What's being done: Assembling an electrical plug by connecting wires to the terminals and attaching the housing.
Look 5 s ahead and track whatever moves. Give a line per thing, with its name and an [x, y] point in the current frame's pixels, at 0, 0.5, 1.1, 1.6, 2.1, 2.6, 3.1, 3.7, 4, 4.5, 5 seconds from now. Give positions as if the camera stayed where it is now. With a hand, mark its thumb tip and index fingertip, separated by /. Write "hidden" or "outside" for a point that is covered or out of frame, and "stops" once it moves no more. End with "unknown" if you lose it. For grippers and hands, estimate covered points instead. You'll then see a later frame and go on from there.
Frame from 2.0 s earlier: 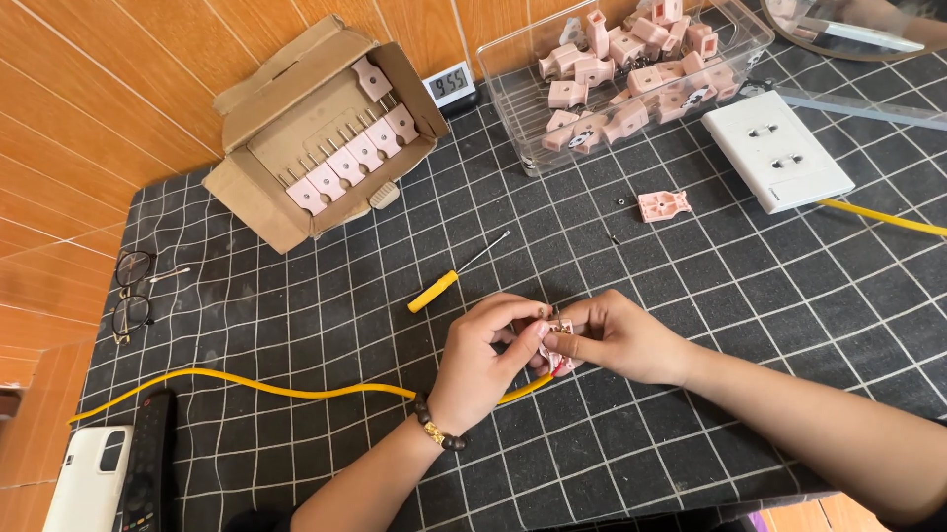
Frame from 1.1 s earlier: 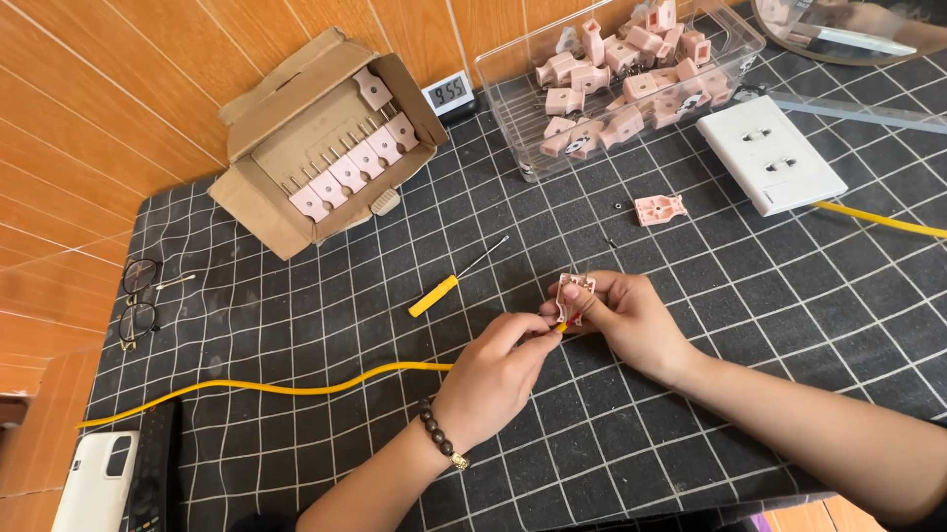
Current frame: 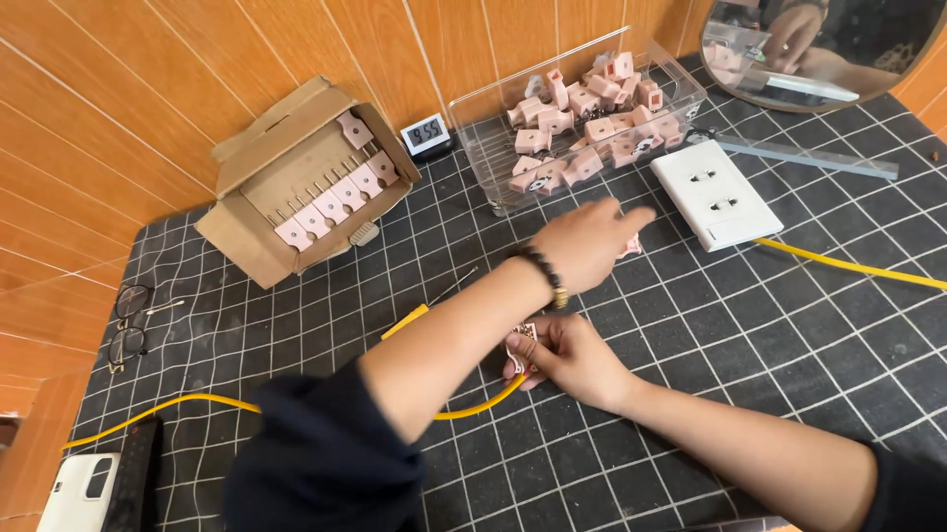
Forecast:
pink plug body with prongs: [522, 344] [517, 346] [518, 347] [523, 352] [522, 346] [502, 359] [496, 352] [490, 339] [487, 340] [501, 351] [494, 348]
pink plug cover: [630, 244] [448, 314] [470, 341] [500, 353] [515, 347] [504, 363] [499, 356] [493, 344] [489, 345] [504, 356] [495, 353]
yellow plug cable: [244, 405] [278, 421] [285, 418] [287, 417] [282, 413] [281, 417] [277, 419] stops
left hand: [620, 249]/[648, 217] [458, 330]/[455, 308] [486, 367]/[474, 330] [507, 378]/[504, 343] [514, 378]/[513, 346] [501, 367]/[497, 345] [493, 347]/[496, 340] [492, 336]/[495, 326] stops
right hand: [500, 338]/[504, 362] [503, 338]/[501, 358] [506, 341]/[501, 364] [510, 355]/[516, 369] [507, 374]/[506, 364] [498, 392]/[504, 379] [565, 278]/[564, 269] [490, 364]/[485, 357] [493, 358]/[495, 344] [496, 364]/[494, 294] [586, 263]/[584, 245]

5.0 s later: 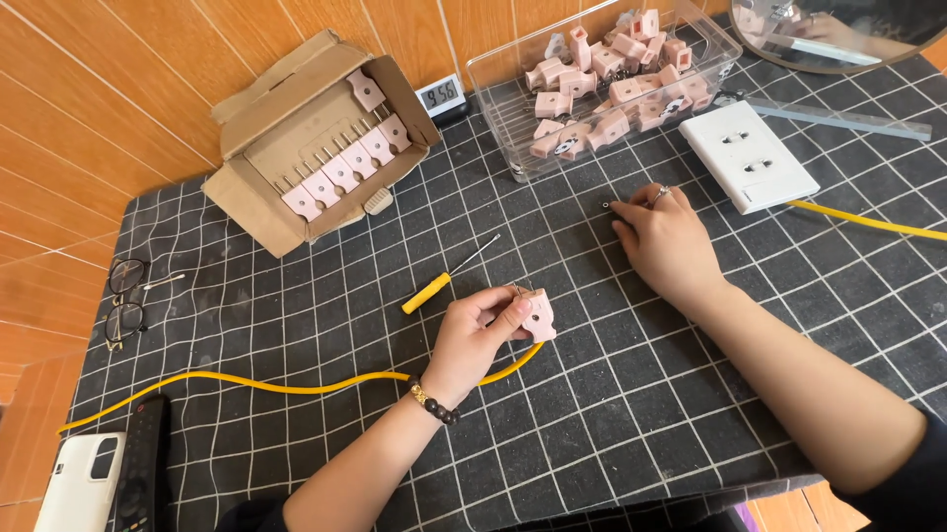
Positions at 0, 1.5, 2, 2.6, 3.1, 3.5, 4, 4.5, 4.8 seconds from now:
pink plug body with prongs: [534, 313] [546, 328] [537, 317] [554, 293] [566, 266] [564, 268] [562, 272] [557, 283] [555, 283]
pink plug cover: [537, 318] [549, 335] [542, 327] [551, 298] [564, 268] [563, 271] [558, 275] [553, 286] [551, 286]
yellow plug cable: [305, 390] [310, 399] [311, 393] [308, 378] [311, 360] stops
yellow-handled screwdriver: [445, 278] [445, 278] [445, 278] [451, 275] [487, 284] [497, 307] [504, 315] [515, 328] [513, 328]
left hand: [535, 301]/[538, 296] [542, 323]/[542, 312] [531, 314]/[532, 307] [456, 296]/[453, 257] [475, 300]/[478, 281] [494, 311]/[487, 309] [510, 320]/[497, 321] [513, 344]/[505, 357] [516, 348]/[510, 350]
right hand: [621, 229]/[618, 210] [547, 324]/[541, 334] [553, 309]/[532, 316] [545, 319]/[548, 297] [557, 280]/[557, 274] [567, 284]/[560, 274] [559, 295]/[561, 281] [552, 306]/[560, 293] [551, 305]/[562, 295]

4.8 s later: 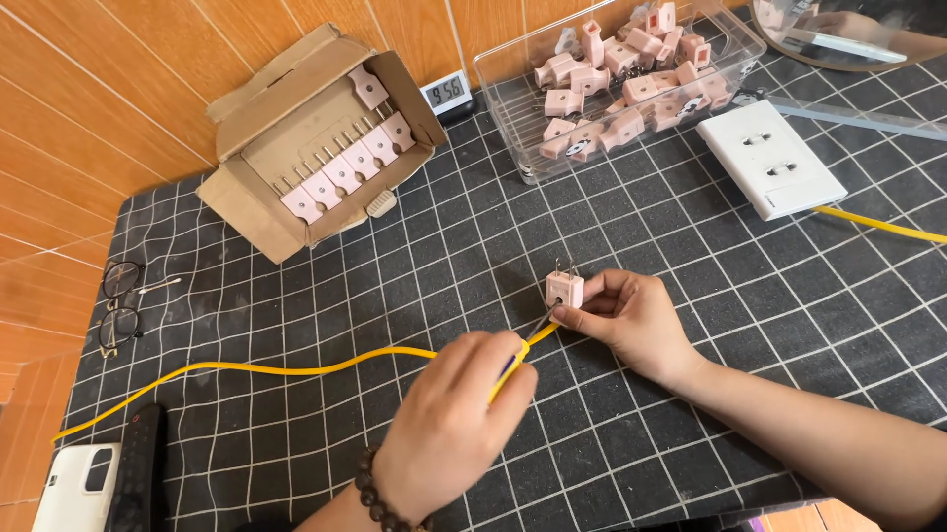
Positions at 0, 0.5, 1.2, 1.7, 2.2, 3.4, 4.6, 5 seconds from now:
yellow plug cable: [302, 371] [305, 373] [309, 384] [310, 381] stops
yellow-handled screwdriver: [522, 349] [510, 341] [510, 343] [520, 336] [509, 333] [503, 334] [496, 323] [516, 328]
left hand: [526, 369]/[518, 371] [517, 353]/[498, 341] [512, 350]/[489, 350] [514, 355]/[520, 332] [507, 351]/[502, 329] [503, 346]/[496, 332] [496, 339]/[493, 316] [509, 345]/[524, 322]
right hand: [559, 316]/[571, 305] [573, 302]/[577, 290] [566, 308]/[557, 271] [567, 305]/[568, 279] [567, 306]/[581, 297] [566, 307]/[586, 303] [568, 300]/[581, 297] [567, 297]/[577, 292]

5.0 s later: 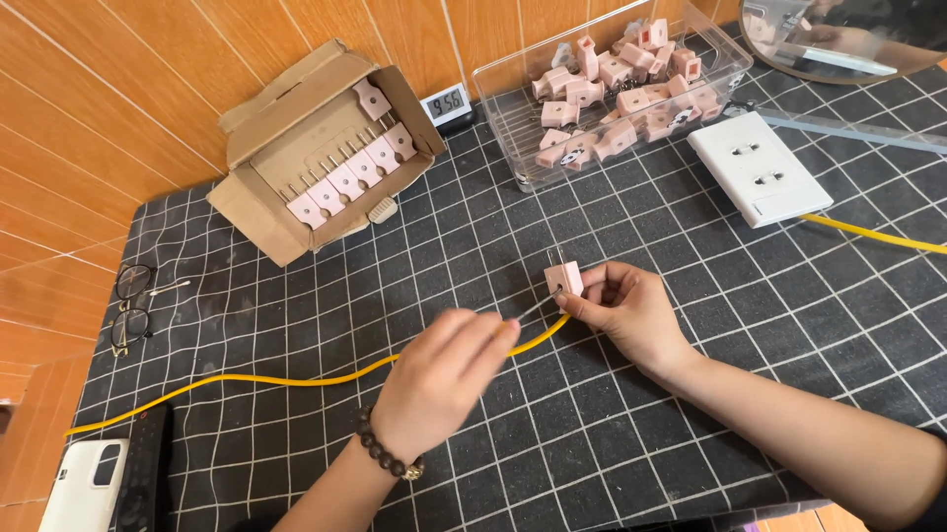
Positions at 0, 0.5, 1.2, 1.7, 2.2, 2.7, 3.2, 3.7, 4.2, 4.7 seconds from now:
pink plug body with prongs: [564, 282] [576, 277] [579, 280] [549, 373] [528, 341] [513, 326] [518, 327] [524, 337] stops
pink plug cover: [559, 285] [570, 280] [573, 280] [552, 376] [533, 342] [516, 330] [521, 332] [526, 341] stops
yellow plug cable: [317, 381] [321, 375] [329, 386] [295, 428] [278, 426] [283, 427] [284, 413] [292, 410] stops
yellow-handled screwdriver: [507, 327] [496, 313] [451, 288] stops
white socket box with yellow cord: [759, 167] [759, 167] [759, 167] [759, 167] [729, 171] [554, 336] stops
left hand: [501, 344]/[514, 322] [494, 321]/[496, 301] [582, 440]/[609, 429] [550, 398]/[552, 344] [530, 359]/[525, 326] [534, 344]/[519, 317] [536, 353]/[525, 315] [536, 383]/[520, 289] [541, 381]/[513, 285] [544, 382]/[507, 285]
right hand: [560, 300]/[570, 295] [571, 298]/[588, 293] [592, 276]/[570, 258] [553, 356]/[546, 373] [699, 210]/[783, 172] [579, 377]/[548, 296] [571, 375]/[544, 295] [584, 375]/[559, 261] [586, 378]/[557, 271] [587, 379]/[564, 268]

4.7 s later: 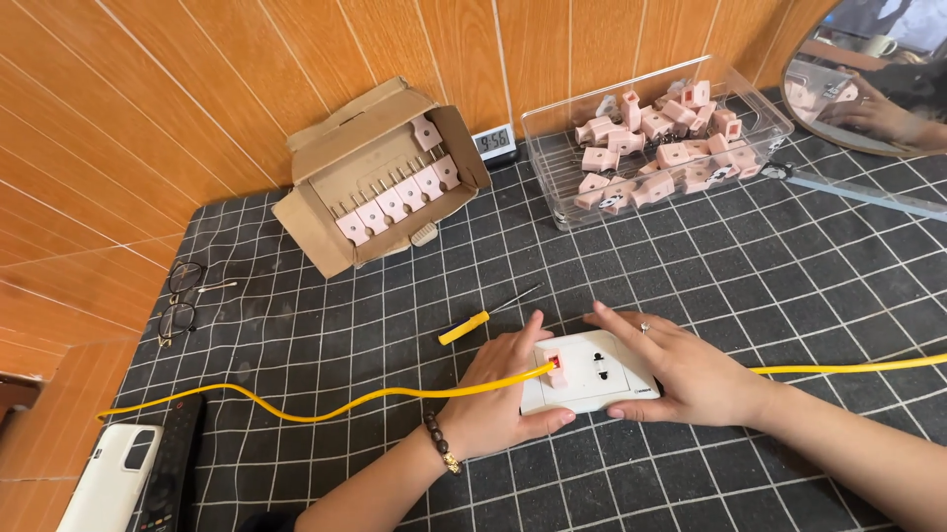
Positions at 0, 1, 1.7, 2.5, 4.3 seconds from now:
left hand: [571, 417]/[542, 318] [568, 415]/[559, 341] [571, 416]/[539, 314] [571, 416]/[551, 322] [565, 414]/[558, 330]
right hand: [613, 419]/[599, 308] [612, 417]/[580, 339] [615, 419]/[600, 306] [613, 419]/[588, 317] unknown

